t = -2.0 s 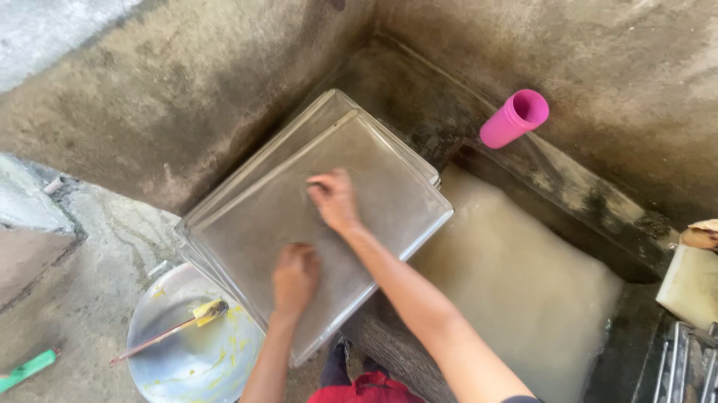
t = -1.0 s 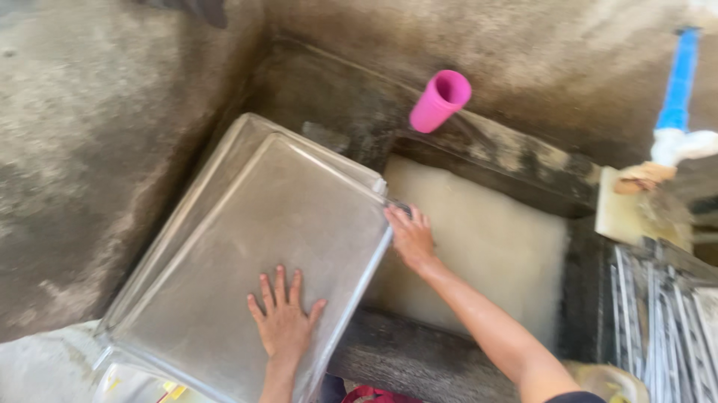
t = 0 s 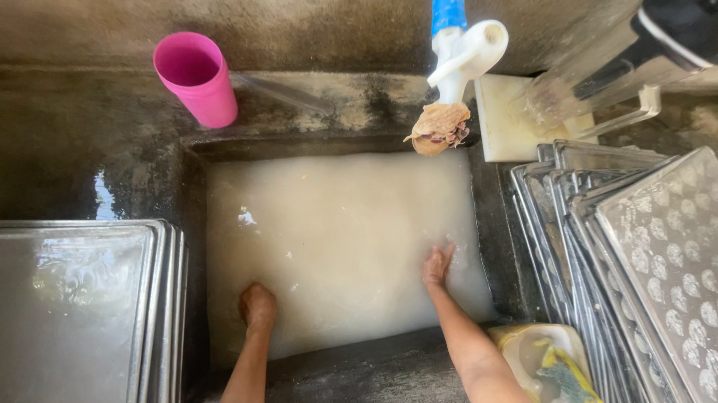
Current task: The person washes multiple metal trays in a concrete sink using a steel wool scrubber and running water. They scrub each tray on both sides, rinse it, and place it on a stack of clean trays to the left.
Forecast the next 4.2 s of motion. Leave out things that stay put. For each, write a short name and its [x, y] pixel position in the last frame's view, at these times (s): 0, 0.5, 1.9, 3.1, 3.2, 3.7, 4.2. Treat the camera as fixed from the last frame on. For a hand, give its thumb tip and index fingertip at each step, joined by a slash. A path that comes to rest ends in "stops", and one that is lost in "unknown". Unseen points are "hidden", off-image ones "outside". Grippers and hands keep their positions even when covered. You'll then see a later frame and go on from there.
metal baking tray: hidden hidden [326, 222] [350, 233] [347, 231] [340, 235] [342, 240]
left hand: [268, 291]/[256, 292] [259, 259]/[246, 267] [225, 267]/[245, 280] [259, 255]/[262, 261] [264, 258]/[260, 262] [249, 260]/[254, 269] [257, 260]/[258, 272]
right hand: [437, 243]/[436, 243] [427, 238]/[428, 229] [330, 207]/[333, 190] [431, 220]/[432, 206] [422, 195]/[428, 182] [260, 262]/[249, 250] [403, 188]/[412, 176]

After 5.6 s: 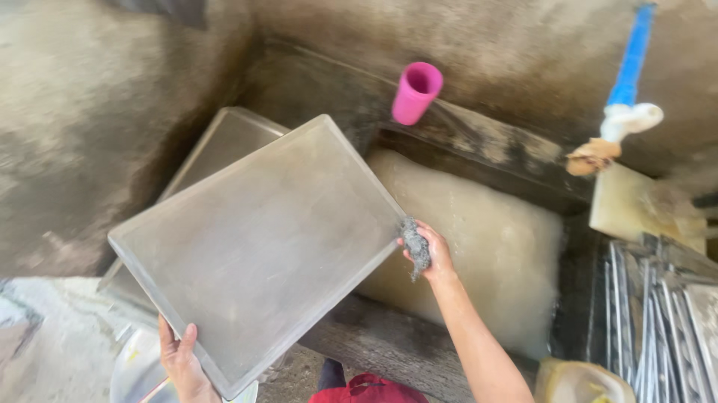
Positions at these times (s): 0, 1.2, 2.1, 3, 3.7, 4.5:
steel wool scrubber: [415, 247] [427, 280] hidden hidden [331, 244] hidden
metal baking tray: [260, 253] [218, 222] [201, 212] stops
left hand: [198, 325]/[171, 303] [269, 234]/[239, 208] [312, 262]/[296, 260] [299, 236]/[316, 250] [316, 235]/[317, 249] [327, 232]/[319, 247]
right hand: [420, 230]/[413, 221] [434, 264]/[434, 257] [431, 318]/[436, 316] [386, 289]/[376, 290] [334, 257]/[333, 240] [369, 207]/[372, 192]

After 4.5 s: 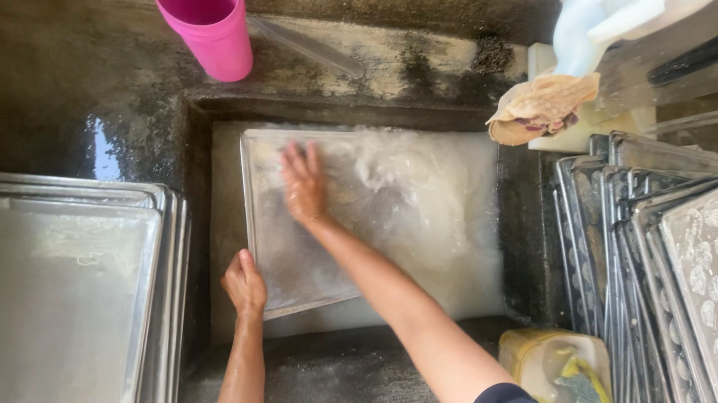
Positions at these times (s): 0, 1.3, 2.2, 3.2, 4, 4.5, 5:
steel wool scrubber: hidden [271, 276] [259, 345] [145, 193] hidden hidden hidden
metal baking tray: [348, 218] [362, 203] [154, 282] [105, 328] [37, 323] stops
left hand: [245, 249]/[252, 264] [245, 239]/[249, 251] outside [123, 383]/[52, 379] [280, 294]/[276, 295] [256, 268]/[248, 265] [244, 230]/[247, 234]
right hand: [290, 166]/[279, 146] [285, 292]/[273, 282] [233, 344]/[220, 312] [172, 218]/[132, 190] [447, 257]/[457, 244] [444, 205]/[441, 198] [367, 223]/[365, 216]

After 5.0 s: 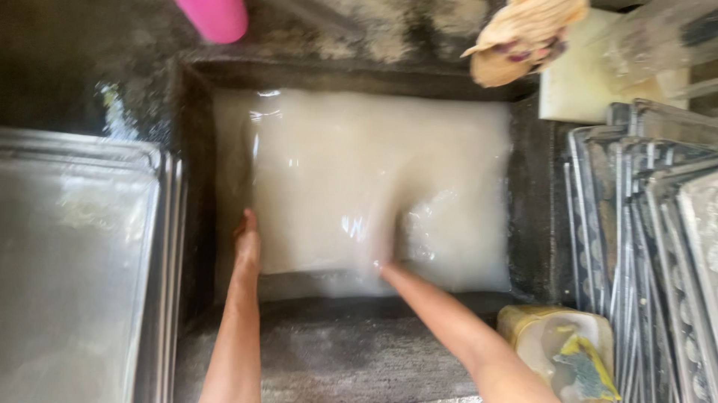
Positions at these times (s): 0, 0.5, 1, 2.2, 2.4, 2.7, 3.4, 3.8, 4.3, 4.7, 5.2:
steel wool scrubber: hidden [342, 228] hidden [237, 216] hidden hidden hidden [396, 278] [113, 337] outside [415, 276]
metal baking tray: [365, 185] [324, 184] [307, 185] [303, 188] [305, 191] [288, 162] [263, 269] hidden hidden outside hidden
left hand: [248, 212]/[251, 218] [200, 214]/[229, 227] [227, 219]/[238, 236] [226, 219]/[234, 227] [224, 223]/[233, 238] [221, 219]/[227, 233] [245, 240]/[235, 249] [155, 355]/[147, 351] outside [143, 374]/[73, 383] [228, 349]/[194, 328]
right hand: [367, 217]/[366, 210] [351, 244]/[343, 229] [260, 184]/[268, 164] [251, 230]/[245, 209] [359, 247]/[361, 233] [410, 157]/[421, 149] [337, 273]/[332, 266] [403, 236]/[390, 223] [114, 281]/[111, 273] [53, 303]/[5, 293] [413, 250]/[406, 234]

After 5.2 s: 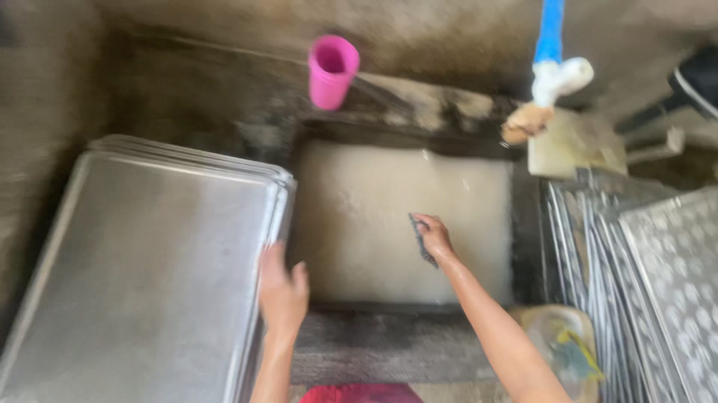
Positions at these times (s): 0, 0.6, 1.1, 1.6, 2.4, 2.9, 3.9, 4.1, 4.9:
steel wool scrubber: [422, 240] [316, 295] [355, 306] [355, 306] [355, 306] [355, 306] [355, 306] [355, 306] [422, 225]
metal baking tray: [146, 285] [146, 285] [79, 272] [131, 252] [155, 293] [211, 249] [213, 228] [178, 214] [178, 214]
stack of metal baking trays: [151, 282] [151, 282] [161, 237] [185, 227] [177, 269] [195, 241] [217, 229] [184, 216] [184, 216]
left hand: [295, 270]/[273, 252] [295, 237]/[283, 219] [60, 310]/[16, 323] [73, 308]/[80, 318] [93, 399]/[72, 393] outside [126, 303]/[105, 305] [107, 318]/[53, 306] [291, 251]/[271, 244]
right hand: [419, 225]/[414, 214] [330, 313]/[317, 301] [272, 229]/[297, 198] [290, 206]/[310, 200] [295, 240]/[320, 228] [302, 216]/[306, 215] [295, 220]/[330, 205] [320, 243]/[336, 221] [413, 231]/[416, 221]

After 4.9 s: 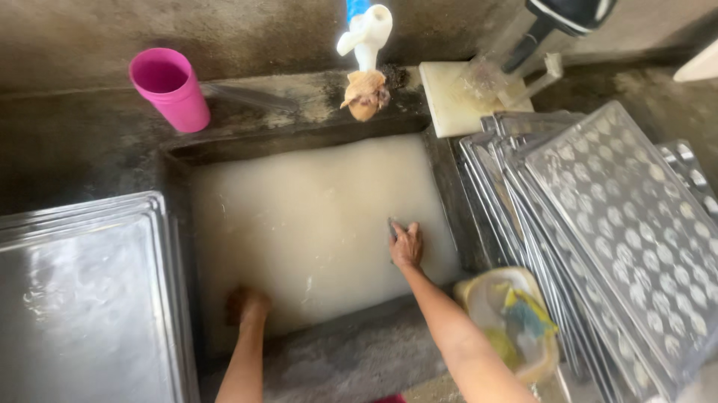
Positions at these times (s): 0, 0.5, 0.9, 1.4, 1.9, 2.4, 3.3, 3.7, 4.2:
steel wool scrubber: [395, 234] [373, 234] [357, 235] [332, 235] hidden hidden hidden hidden [286, 306]
metal baking tray: hidden hidden [342, 207] [337, 213] [332, 228] [342, 232] [335, 233] [319, 217] [346, 235]
left hand: [268, 288]/[246, 285] [253, 264]/[236, 273] [242, 244]/[254, 254] [229, 254]/[258, 260] [245, 258]/[255, 270] [248, 263]/[260, 282] [238, 261]/[251, 274] [243, 250]/[251, 265] [261, 258]/[263, 269]
right hand: [392, 239]/[395, 226] [401, 234]/[404, 226] [336, 246]/[335, 234] [336, 256]/[327, 246] [285, 217]/[287, 201] [396, 239]/[392, 228] [352, 265]/[360, 242] [289, 195]/[294, 175] [311, 315]/[301, 316]

